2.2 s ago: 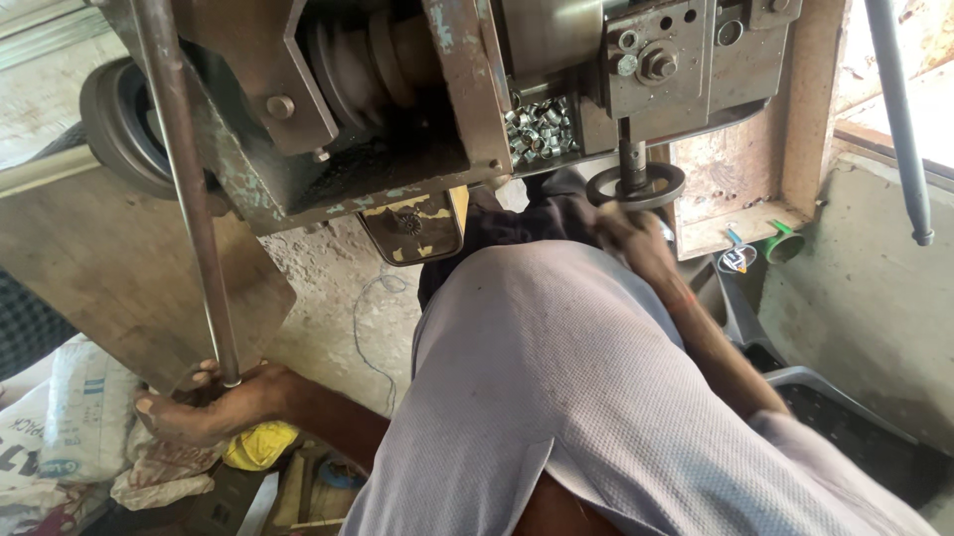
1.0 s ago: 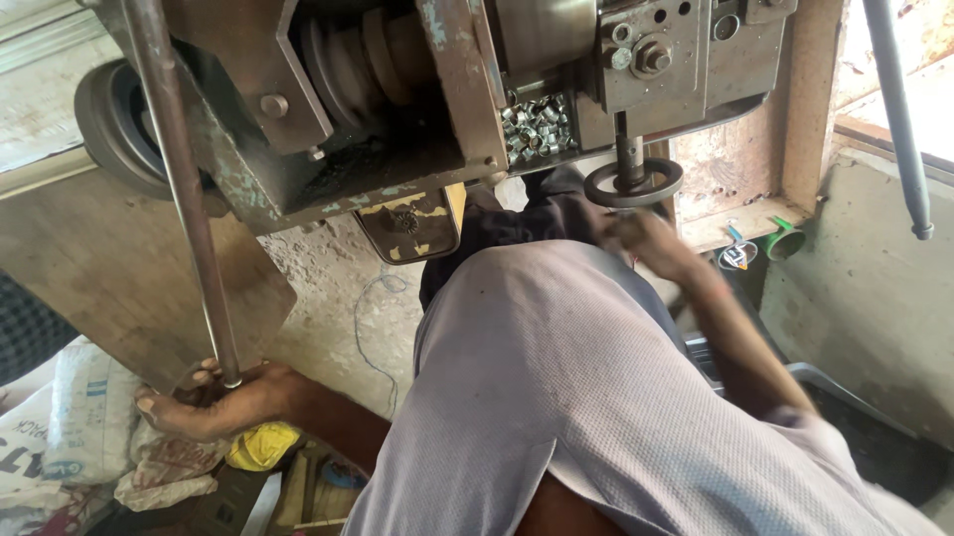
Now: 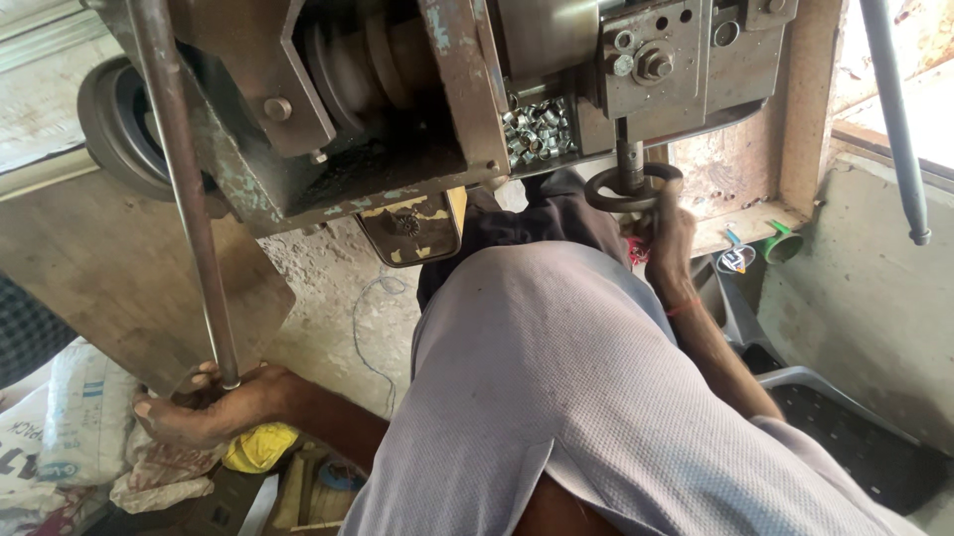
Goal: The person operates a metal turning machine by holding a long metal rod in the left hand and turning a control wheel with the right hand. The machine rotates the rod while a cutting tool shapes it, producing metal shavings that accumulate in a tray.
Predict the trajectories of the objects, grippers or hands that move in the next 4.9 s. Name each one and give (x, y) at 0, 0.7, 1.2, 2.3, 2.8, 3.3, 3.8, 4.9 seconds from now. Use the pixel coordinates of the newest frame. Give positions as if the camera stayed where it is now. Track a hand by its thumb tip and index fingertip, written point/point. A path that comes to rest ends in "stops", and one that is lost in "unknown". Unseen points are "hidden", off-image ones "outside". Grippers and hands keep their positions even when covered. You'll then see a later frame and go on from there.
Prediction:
left hand: (179, 386)/(137, 402) (170, 393)/(129, 399) (194, 383)/(148, 407) (188, 391)/(146, 400) (149, 402)/(148, 381) (182, 389)/(140, 409) (185, 375)/(139, 401) (196, 371)/(158, 396)
right hand: (660, 189)/(629, 205) (601, 206)/(597, 210) (608, 210)/(612, 210) (701, 178)/(654, 180) (606, 198)/(605, 215) (609, 221)/(608, 219) (634, 209)/(617, 205) (633, 193)/(619, 213)

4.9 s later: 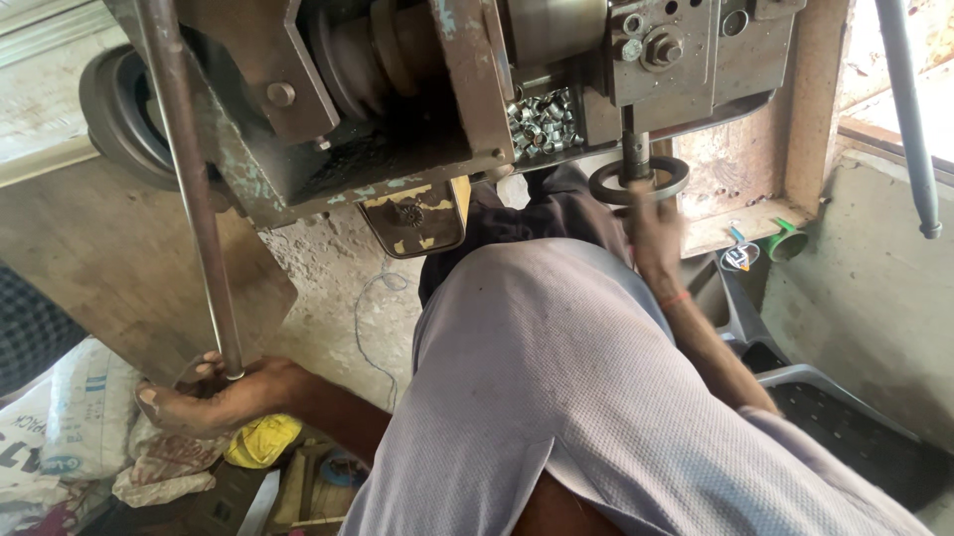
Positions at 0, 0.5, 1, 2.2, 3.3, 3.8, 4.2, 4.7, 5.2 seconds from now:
left hand: (194, 366)/(155, 391) (191, 382)/(148, 391) (178, 374)/(132, 400) (203, 362)/(154, 396) (160, 406)/(137, 386) (174, 377)/(127, 406) (198, 364)/(151, 406) (188, 370)/(141, 399) (208, 363)/(154, 405)
right hand: (635, 187)/(621, 207) (606, 223)/(599, 224) (611, 214)/(605, 208) (646, 190)/(624, 211) (640, 195)/(633, 186) (691, 177)/(648, 186) (717, 168)/(667, 204) (657, 185)/(647, 191) (618, 189)/(614, 190)

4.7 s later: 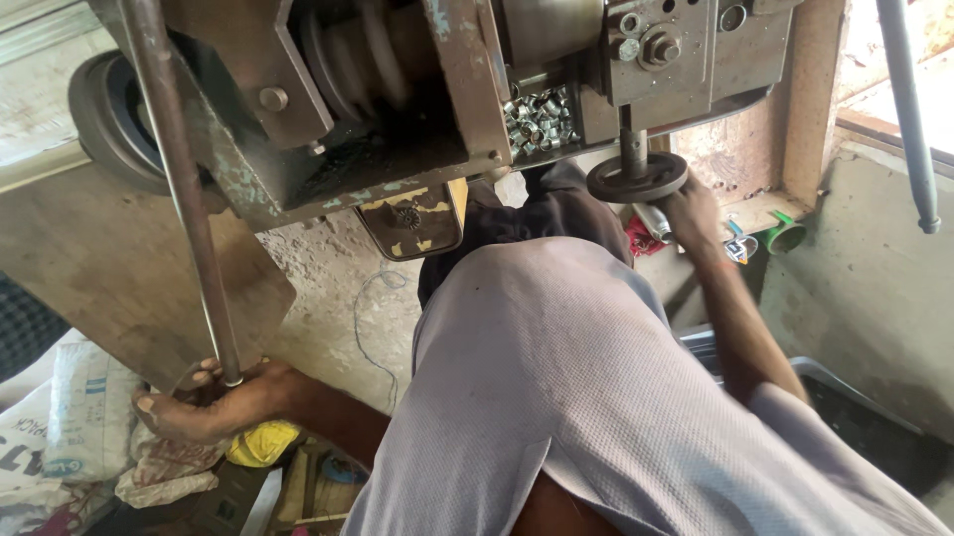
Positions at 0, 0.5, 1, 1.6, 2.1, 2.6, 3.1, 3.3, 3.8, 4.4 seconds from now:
left hand: (188, 372)/(142, 401) (209, 365)/(155, 408) (193, 362)/(145, 404) (195, 364)/(151, 403) (174, 387)/(138, 407) (216, 366)/(168, 410) (155, 409)/(147, 385) (193, 375)/(149, 411) (196, 374)/(147, 402) (179, 388)/(138, 416)
right hand: (657, 183)/(647, 189) (618, 188)/(614, 188) (600, 202)/(601, 206) (721, 170)/(672, 211) (640, 188)/(638, 181) (623, 188)/(618, 178) (602, 206)/(612, 197) (656, 182)/(630, 209) (730, 169)/(683, 210) (642, 208)/(630, 210)

